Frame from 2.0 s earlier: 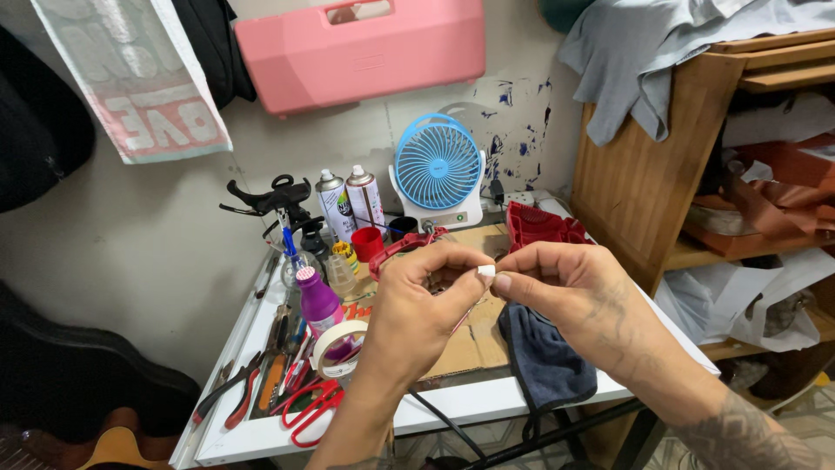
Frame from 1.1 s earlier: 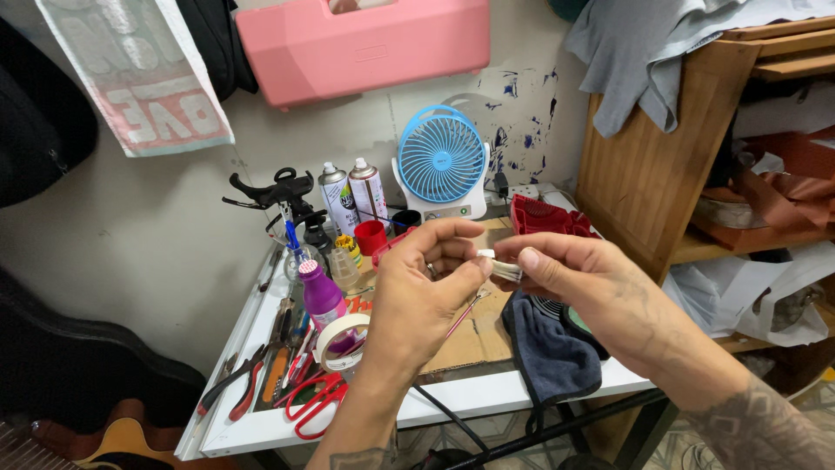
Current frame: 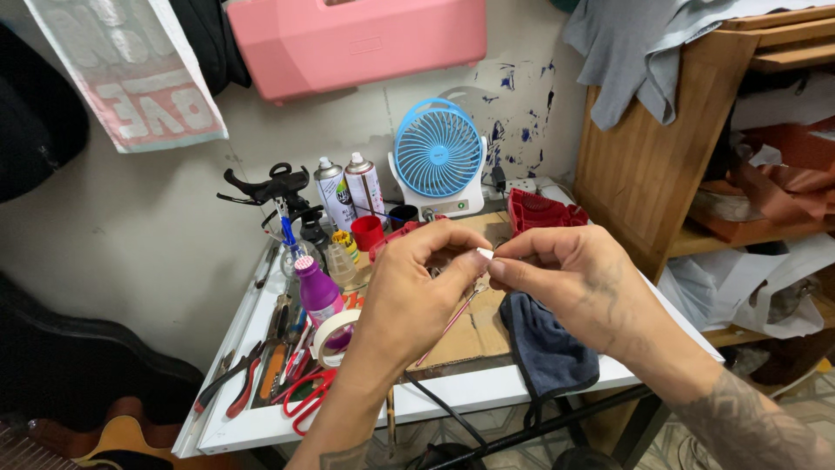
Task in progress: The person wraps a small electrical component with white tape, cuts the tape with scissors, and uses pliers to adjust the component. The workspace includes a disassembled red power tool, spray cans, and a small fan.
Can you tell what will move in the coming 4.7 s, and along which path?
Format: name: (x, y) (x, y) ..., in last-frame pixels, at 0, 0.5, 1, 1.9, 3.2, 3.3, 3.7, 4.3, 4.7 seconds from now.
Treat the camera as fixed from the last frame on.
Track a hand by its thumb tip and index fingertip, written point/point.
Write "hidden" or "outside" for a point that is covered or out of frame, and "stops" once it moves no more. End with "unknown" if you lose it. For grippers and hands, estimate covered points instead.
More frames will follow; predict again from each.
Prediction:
small white tape-wrapped component: (487, 255) (481, 257) (488, 260) (493, 266) (500, 268) (499, 269) (490, 264) (493, 265) (490, 274)
left hand: (480, 256)/(484, 253) (479, 251)/(462, 237) (485, 260)/(474, 243) (492, 267)/(477, 224) (486, 264)/(479, 236) (484, 260)/(477, 232) (484, 259)/(477, 231) (484, 260)/(487, 267) (484, 271)/(487, 275)
right hand: (494, 268)/(487, 273) (494, 272)/(490, 269) (510, 270)/(512, 259) (514, 269)/(500, 258) (509, 277)/(506, 258) (504, 285)/(502, 249) (502, 273)/(495, 268) (503, 273)/(495, 269) (505, 285)/(502, 271)

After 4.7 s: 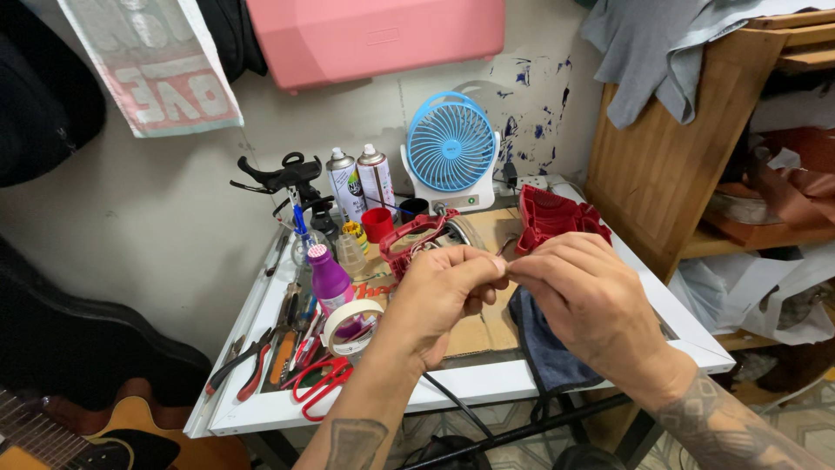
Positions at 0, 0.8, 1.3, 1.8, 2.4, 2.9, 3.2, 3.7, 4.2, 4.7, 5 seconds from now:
small white tape-wrapped component: (505, 268) (480, 252) (458, 241) (470, 276) (453, 312) (446, 318) (448, 313) (448, 314) (443, 317) (448, 312) (468, 286)
pink brush handle with metal ferrule: hidden hidden hidden hidden hidden hidden hidden hidden hidden (342, 294) (411, 305)
left hand: (499, 265)/(500, 269) (470, 249)/(473, 253) (448, 237)/(446, 244) (378, 281)/(377, 273) (323, 347)/(325, 343) (396, 347)/(390, 343) (396, 346)/(391, 343) (306, 341)/(309, 336) (316, 346)/(320, 342) (319, 320)/(323, 301) (377, 337)/(386, 321)
right hand: (520, 279)/(518, 265) (491, 255)/(482, 251) (464, 248)/(455, 231) (473, 279)/(471, 277) (457, 315)/(455, 317) (452, 319)/(450, 322) (455, 314)/(451, 318) (455, 316)/(451, 321) (449, 319)/(444, 322) (452, 315)/(447, 317) (479, 292)/(466, 290)

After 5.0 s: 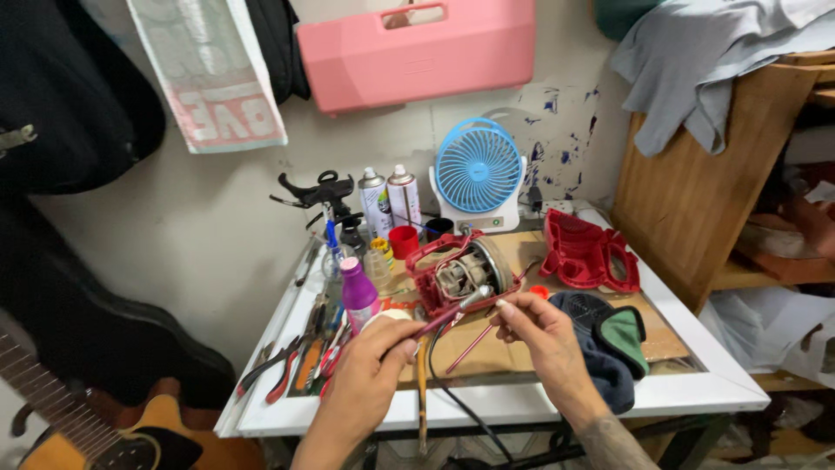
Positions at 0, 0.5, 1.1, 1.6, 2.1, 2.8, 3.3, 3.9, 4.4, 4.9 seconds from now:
small white tape-wrapped component: (498, 303) (513, 285) (512, 289) (515, 289) hidden hidden hidden hidden hidden hidden
pink brush handle with metal ferrule: (444, 317) (449, 316) (440, 308) (464, 319) (484, 320) (481, 348) (520, 334) (532, 331) (540, 338) (555, 328)
red and black cutting pliers: (275, 366) (275, 366) (275, 366) (275, 366) (275, 366) (275, 366) (294, 351) (280, 336) (471, 310) (481, 293)
left hand: (411, 346)/(419, 331) (420, 336)/(428, 322) (403, 328)/(417, 310) (442, 339)/(450, 325) (479, 344)/(480, 330) (474, 368)/(464, 368) (302, 361)/(280, 362) (263, 318)/(282, 332) (446, 300)/(465, 307) (480, 315)/(469, 330)
right hand: (509, 309)/(497, 307) (529, 283)/(515, 290) (524, 291)/(515, 295) (515, 295)/(498, 284) (508, 287)/(495, 285) (479, 285)/(465, 291) (492, 276)/(475, 282) (506, 272)/(486, 276) (521, 282)/(500, 284) (537, 282)/(516, 284)

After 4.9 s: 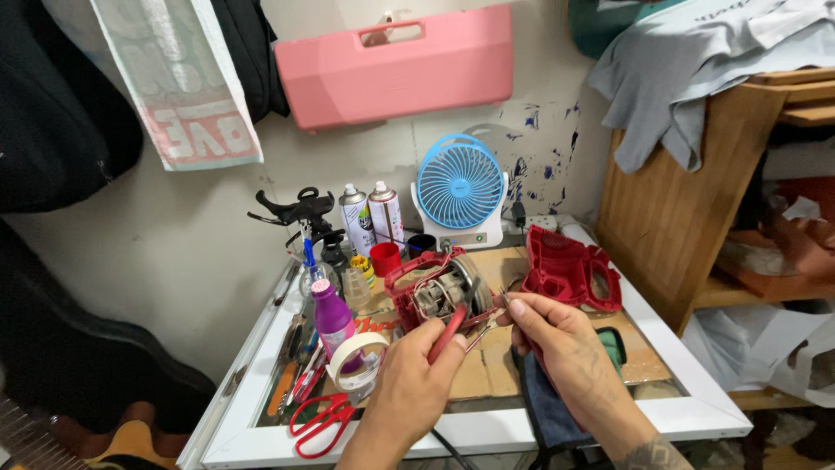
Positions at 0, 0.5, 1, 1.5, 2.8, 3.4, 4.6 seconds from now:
pink brush handle with metal ferrule: (536, 352) (540, 342) (516, 306) (513, 305) (513, 306) (519, 312) (573, 352)
red and black cutting pliers: (457, 320) (468, 326) (465, 328) (466, 330) (463, 331) (471, 335) (478, 362)
left hand: (459, 339)/(449, 354) (468, 357)/(459, 358) (466, 361)/(462, 348) (474, 364)/(465, 347) (469, 370)/(467, 351) (480, 378)/(481, 346) (489, 391)/(479, 382)
right hand: (517, 304)/(497, 307) (526, 301)/(508, 302) (523, 308)/(505, 299) (522, 311)/(505, 301) (519, 312)/(501, 302) (523, 320)/(508, 304) (565, 312)/(544, 312)

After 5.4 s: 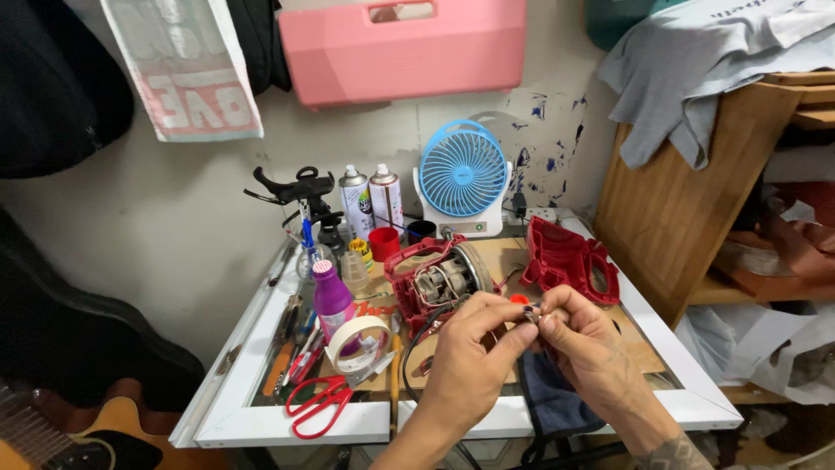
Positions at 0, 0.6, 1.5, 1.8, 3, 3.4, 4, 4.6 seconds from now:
small white tape-wrapped component: (540, 313) (563, 311) (551, 322) (553, 323) (559, 332) (558, 330) (557, 325) (550, 325)
pink brush handle with metal ferrule: (540, 333) (420, 331) (413, 328) (414, 321) (422, 322) (417, 326) (415, 332) (410, 329)
left hand: (530, 330)/(528, 313) (526, 330)/(531, 315) (525, 333)/(530, 322) (526, 335)/(531, 324) (532, 340)/(539, 327) (537, 345)/(545, 326) (542, 336)/(543, 322) (538, 337)/(537, 321)
right hand: (546, 316)/(544, 312) (577, 315)/(562, 306) (565, 328)/(553, 313) (566, 330)/(554, 316) (573, 335)/(558, 327) (571, 334)/(559, 325) (573, 332)/(559, 316) (567, 337)/(556, 319)

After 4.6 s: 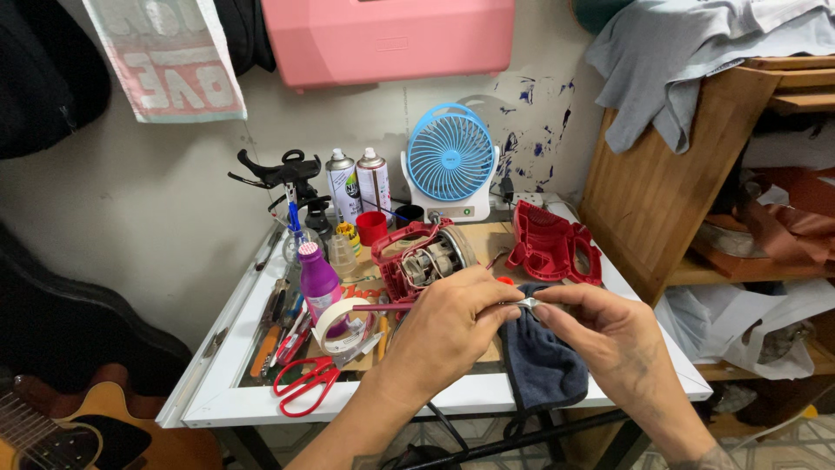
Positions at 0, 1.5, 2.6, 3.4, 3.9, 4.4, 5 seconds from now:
small white tape-wrapped component: (531, 303) (530, 311) (543, 317) (540, 314) (533, 318) (543, 312) (531, 316)
right hand: (547, 314)/(537, 297) (544, 325)/(540, 304) (544, 333)/(540, 301) (549, 322)/(539, 304) (546, 324)/(538, 314) (550, 324)/(538, 301) (546, 317)/(537, 307)

